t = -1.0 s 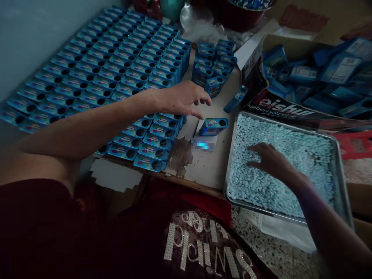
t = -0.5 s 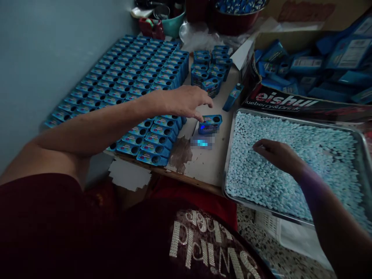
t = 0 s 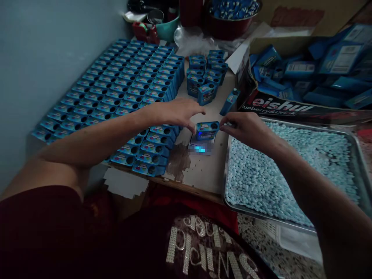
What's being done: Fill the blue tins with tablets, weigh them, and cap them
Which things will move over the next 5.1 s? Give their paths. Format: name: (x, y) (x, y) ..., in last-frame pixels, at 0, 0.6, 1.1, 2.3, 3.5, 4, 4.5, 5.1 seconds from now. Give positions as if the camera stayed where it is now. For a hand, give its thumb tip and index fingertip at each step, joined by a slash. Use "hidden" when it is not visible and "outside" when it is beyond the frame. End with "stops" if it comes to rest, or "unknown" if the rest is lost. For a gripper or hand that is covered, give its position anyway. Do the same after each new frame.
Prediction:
left hand: (195, 130)/(205, 113) (187, 125)/(197, 110) (200, 133)/(209, 117) (192, 131)/(200, 117) (190, 125)/(197, 114) (201, 128)/(207, 116) (199, 132)/(207, 119) (192, 130)/(201, 117)
right hand: (221, 127)/(219, 128) (225, 119)/(222, 117) (239, 140)/(245, 142) (253, 157)/(252, 155) (239, 112)/(239, 115) (257, 148)/(260, 149) (222, 125)/(229, 129) (217, 123)/(213, 122)

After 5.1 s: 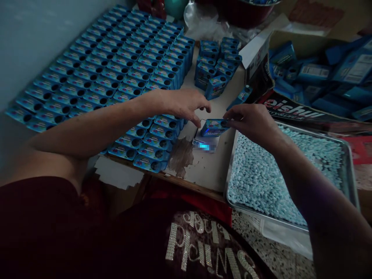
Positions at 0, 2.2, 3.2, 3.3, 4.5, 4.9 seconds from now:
left hand: (201, 126)/(210, 113) (203, 126)/(209, 112) (208, 121)/(210, 109) (209, 121)/(210, 108) (204, 128)/(210, 113) (197, 126)/(206, 111)
right hand: (228, 121)/(223, 119) (242, 130)/(242, 130) (227, 132)/(228, 131) (226, 136)/(228, 134) (228, 119)/(227, 119) (221, 118)/(220, 117)

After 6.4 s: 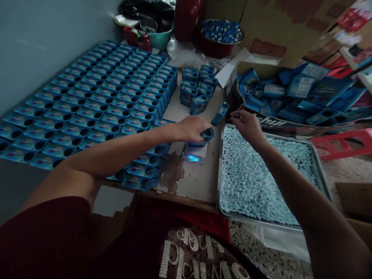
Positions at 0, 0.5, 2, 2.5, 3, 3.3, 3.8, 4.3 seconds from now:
blue tin with round opening: (204, 136) (171, 115) hidden hidden (169, 118) stops
blue tin with round opening: (220, 114) (216, 115) (200, 142) (200, 142) (200, 142) (205, 140) (235, 149) (199, 139)
left hand: (204, 137)/(207, 132) (172, 118)/(181, 114) (187, 139)/(193, 127) (189, 142)/(195, 129) (194, 150)/(201, 128) (204, 144)/(206, 136) (232, 155)/(239, 146) (196, 141)/(202, 134)
right hand: (230, 119)/(228, 115) (223, 115)/(224, 115) (215, 136)/(209, 137) (211, 137)/(204, 136) (231, 167)/(229, 158) (237, 159)/(236, 160) (245, 153)/(245, 147) (240, 146)/(245, 146)

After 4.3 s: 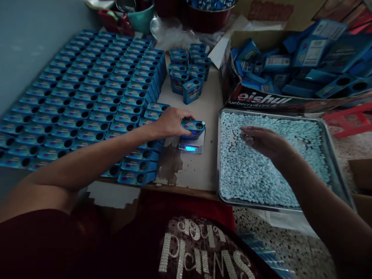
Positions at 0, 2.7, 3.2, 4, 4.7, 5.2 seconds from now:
blue tin with round opening: (192, 90) (189, 85) (193, 97) (192, 131) stops
left hand: (190, 131)/(196, 122) (165, 48)/(165, 47) outside/(113, 0) (167, 98)/(173, 84) (181, 133)/(186, 117) (183, 133)/(188, 118)
right hand: (237, 131)/(242, 130) (198, 85)/(197, 81) (200, 99)/(202, 103) (229, 138)/(227, 134) (204, 122)/(201, 124) (203, 126)/(193, 126)

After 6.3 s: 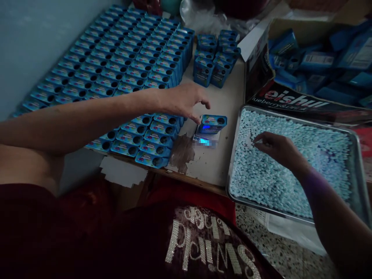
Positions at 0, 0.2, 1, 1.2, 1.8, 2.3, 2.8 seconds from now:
right hand: (252, 145)/(253, 146) (246, 128)/(248, 128) (231, 110)/(233, 110) (233, 128)/(234, 130) (228, 146)/(228, 149) (231, 120)/(226, 119) unknown

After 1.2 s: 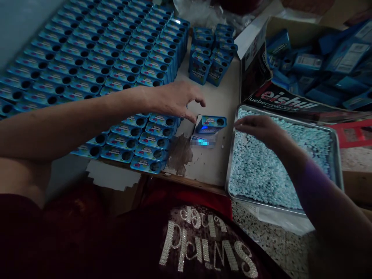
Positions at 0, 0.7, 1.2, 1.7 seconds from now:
left hand: (200, 121)/(205, 107) (199, 124)/(205, 110) (204, 130)/(212, 114) (197, 124)/(205, 107)
right hand: (230, 129)/(230, 130) (224, 146)/(223, 148) (229, 121)/(223, 120) unknown

